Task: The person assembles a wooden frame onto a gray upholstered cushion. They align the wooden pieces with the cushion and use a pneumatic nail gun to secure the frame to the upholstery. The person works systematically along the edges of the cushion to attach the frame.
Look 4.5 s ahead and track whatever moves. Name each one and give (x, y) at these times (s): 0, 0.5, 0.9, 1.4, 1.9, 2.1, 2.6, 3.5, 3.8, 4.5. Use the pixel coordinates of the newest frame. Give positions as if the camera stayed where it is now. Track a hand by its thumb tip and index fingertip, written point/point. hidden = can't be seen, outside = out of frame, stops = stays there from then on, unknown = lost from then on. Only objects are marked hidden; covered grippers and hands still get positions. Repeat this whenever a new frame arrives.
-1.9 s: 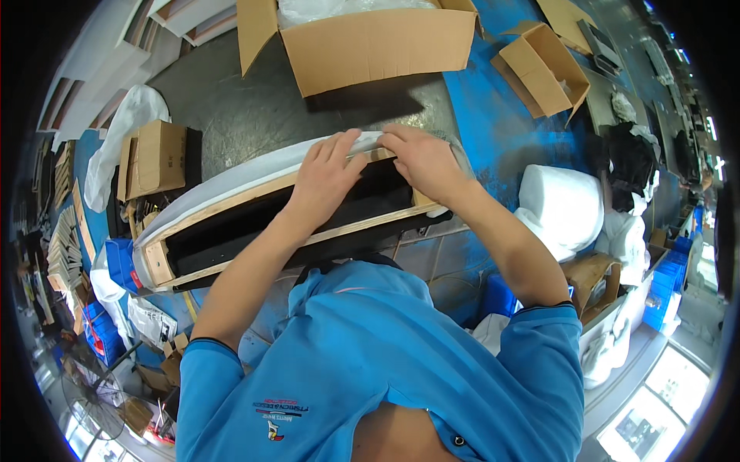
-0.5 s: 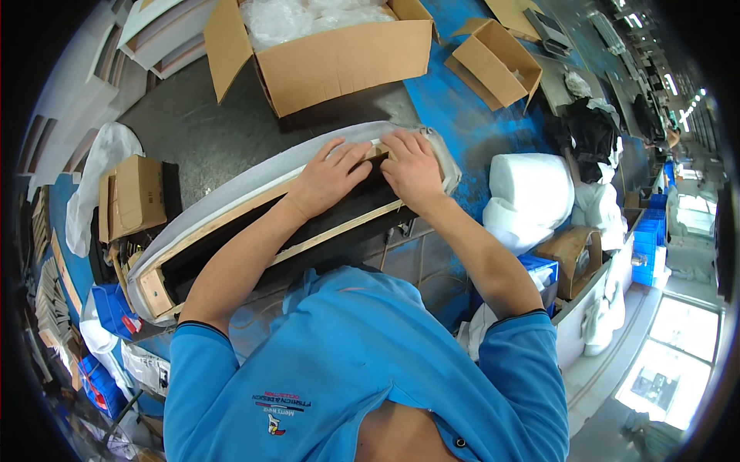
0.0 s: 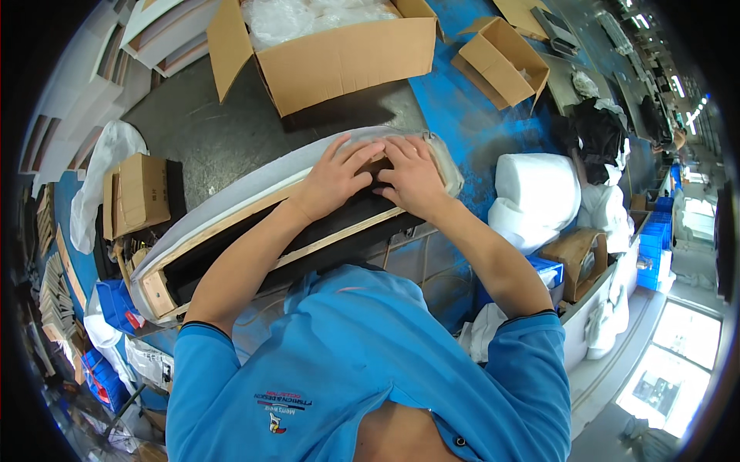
gray upholstered cushion with wooden frame: (291, 222) (292, 221) (292, 221) (319, 213) (340, 201) (316, 215) (290, 225) (285, 231) (287, 231) (281, 235)
yellow pneumatic nail gun: hidden hidden hidden hidden (411, 204) (454, 229) (415, 191) (395, 183) (402, 183) (369, 196)
left hand: (362, 186)/(360, 181) (365, 175)/(368, 162) (376, 164)/(377, 140) (363, 172)/(359, 151) (355, 175)/(360, 146) (367, 169)/(370, 140) (384, 162)/(383, 137) (367, 174)/(367, 152) (369, 172)/(371, 152) (329, 186)/(319, 169)
right hand: (384, 187)/(385, 174) (386, 167)/(386, 157) (386, 165)/(386, 159) (433, 214)/(432, 214) (399, 215)/(417, 213) (446, 228)/(447, 234) (400, 195)/(406, 189) (382, 185)/(397, 178) (386, 184)/(400, 178) (355, 200)/(366, 191)

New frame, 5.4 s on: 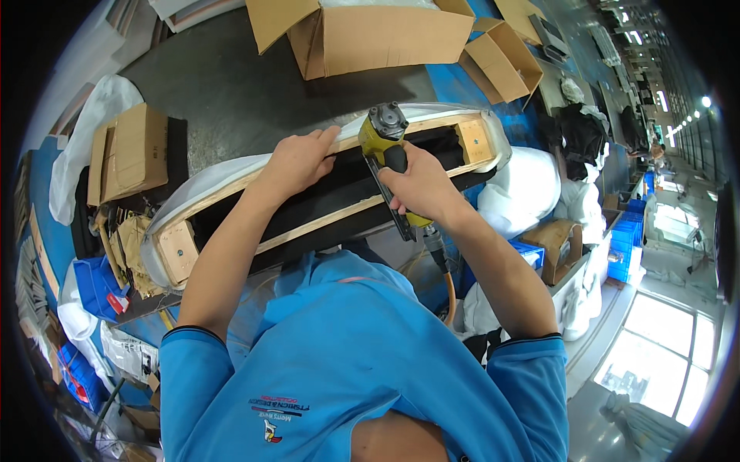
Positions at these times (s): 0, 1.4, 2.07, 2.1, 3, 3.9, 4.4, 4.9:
gray upholstered cushion with wooden frame: (324, 194) (357, 184) (310, 194) (307, 193) (357, 207) (400, 195) (402, 192) (395, 198)
yellow pneumatic nail gun: (392, 164) hidden (447, 196) (465, 144) stops
left hand: (329, 163)/(334, 130) (405, 197)/(390, 179) (227, 226)/(213, 229) (227, 228)/(213, 231) (151, 307)/(158, 296) (457, 140)/(447, 138) (462, 138)/(461, 148) (469, 141)/(465, 149)
right hand: (380, 173)/(385, 161) (430, 177)/(432, 170) (451, 180)/(448, 181) (455, 177)/(451, 181) (486, 123)/(464, 123) (469, 143)/(462, 135) (483, 153)/(476, 140) (467, 161)/(467, 154)

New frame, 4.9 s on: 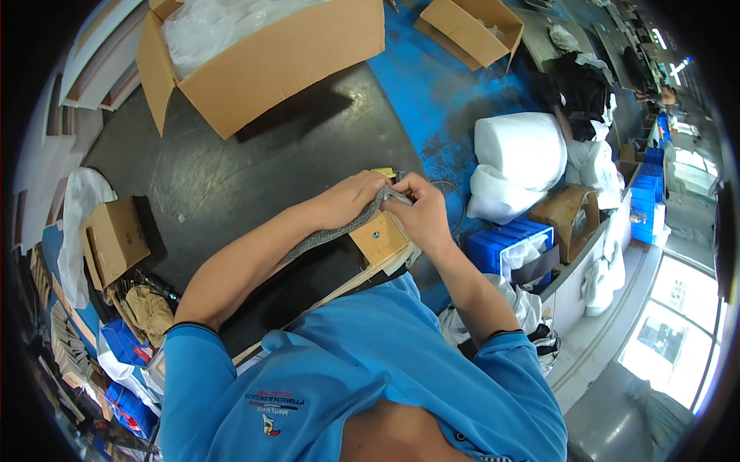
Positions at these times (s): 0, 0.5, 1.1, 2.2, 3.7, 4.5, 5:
gray upholstered cushion with wooden frame: (297, 277) (311, 277) (339, 247) (304, 279) (295, 280) (293, 283) (288, 280)
yellow pneumatic nail gun: (385, 174) (385, 174) (401, 190) (416, 259) (439, 242) (436, 213) (485, 251)
left hand: (380, 181)/(387, 183) (376, 197)/(384, 187) (360, 210)/(372, 196) (360, 187)/(373, 188) (398, 271)/(411, 232) (410, 251)/(401, 250) (404, 221)/(394, 218)
right hand: (385, 203)/(387, 192) (430, 177)/(419, 179) (387, 192)/(401, 194) (410, 255)/(417, 249) (421, 237)/(434, 219) (420, 221)/(418, 193) (461, 261)/(462, 236)

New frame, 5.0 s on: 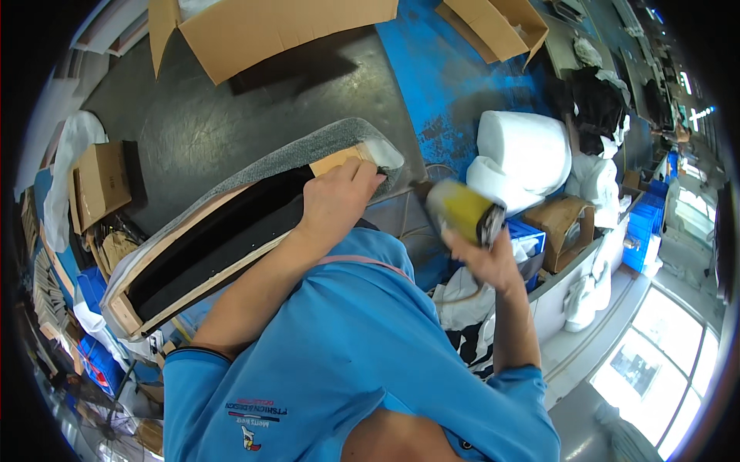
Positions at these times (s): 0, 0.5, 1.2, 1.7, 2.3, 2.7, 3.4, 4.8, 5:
gray upholstered cushion with wooden frame: (245, 225) (243, 229) (242, 226) (239, 228) (243, 222) (251, 223) (264, 221) (246, 235) (243, 236)
yellow pneumatic nail gun: (466, 217) (418, 212) (415, 207) (410, 219) (466, 239) (436, 238) (397, 177) (426, 213) (416, 212)
left hand: (381, 179)/(371, 174) (376, 179)/(376, 169) (362, 209)/(348, 206) (353, 191)/(342, 190) (380, 180)/(397, 155) (376, 181)/(387, 179) (331, 202)/(362, 186) (358, 224)/(372, 195) (361, 225)/(372, 198)
right hand: (439, 232)/(445, 206) (410, 240)/(413, 192) (406, 234)/(411, 217) (394, 249)/(401, 227) (442, 245)/(443, 243) (419, 241)/(418, 242) (377, 187)/(385, 168) (442, 237)/(410, 182) (444, 233)/(401, 183)

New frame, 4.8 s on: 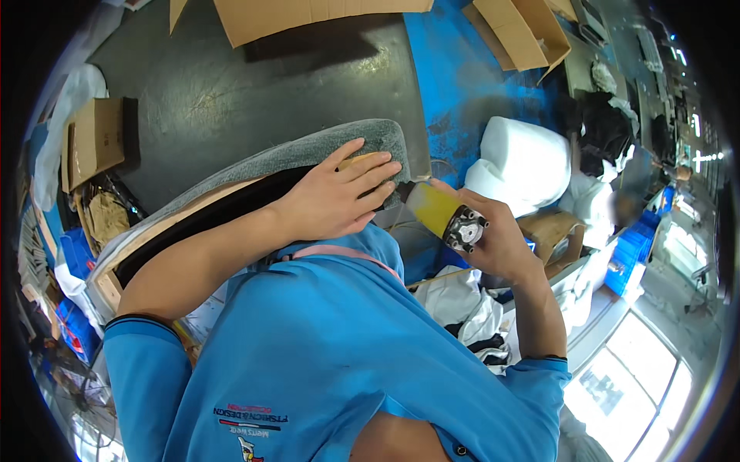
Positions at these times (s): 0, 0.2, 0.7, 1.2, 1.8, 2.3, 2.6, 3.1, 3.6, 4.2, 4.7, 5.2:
gray upholstered cushion with wooden frame: (249, 214) (244, 214) (251, 208) (263, 202) (256, 198) (249, 200) (248, 202) (243, 211) (236, 223) stops
yellow pneumatic nail gun: (443, 216) (433, 213) (437, 206) (430, 216) (443, 176) (423, 171) (485, 184) (466, 186) (439, 167) (440, 194) (487, 154) (447, 126)
left hand: (368, 215)/(387, 188) (371, 217)/(387, 191) (384, 144)/(413, 136) (386, 143)/(402, 138) (379, 146)/(410, 125) (369, 146)/(411, 127) (382, 139)/(409, 122) (379, 217)/(392, 173) (378, 214)/(380, 179) (374, 226)/(384, 208) (341, 143)/(335, 120) (345, 137)/(336, 130)
right hand: (454, 241)/(432, 182) (457, 238)/(423, 181) (436, 235)/(433, 194) (423, 238)/(428, 215) (435, 203)/(429, 142) (440, 202)/(416, 141) (462, 206)/(467, 186) (466, 207)/(450, 152) (452, 189)/(414, 142) (452, 211)/(422, 165) (470, 178)/(486, 171) (444, 126)/(446, 117)

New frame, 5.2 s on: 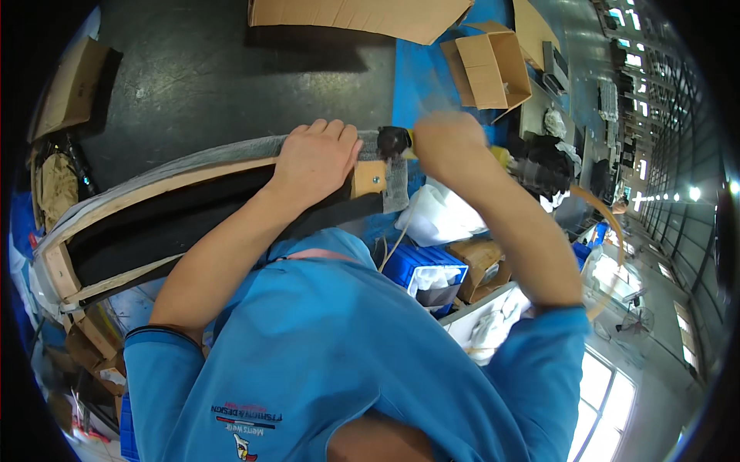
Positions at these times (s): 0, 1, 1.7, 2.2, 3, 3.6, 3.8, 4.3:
gray upholstered cushion with wooden frame: (220, 208) (227, 203) (235, 202) (231, 203) (234, 204) (200, 222) (151, 237) (136, 224)
yellow pneumatic nail gun: (445, 150) (451, 212) (443, 209) (468, 157) (443, 160) (402, 206) (376, 188) (290, 167)
left hand: (355, 142)/(346, 134) (353, 136)/(345, 131) (350, 138)/(340, 135) (346, 136)/(342, 131) (347, 141)/(343, 137) (253, 167)/(248, 157) (66, 225)/(54, 219) (79, 274)/(63, 234)
right hand: (443, 150)/(445, 142) (437, 223)/(444, 214) (461, 211)/(424, 185) (467, 180)/(450, 146) (434, 179)/(439, 173) (395, 234)/(395, 215) (365, 213)/(372, 200) (286, 197)/(305, 140)

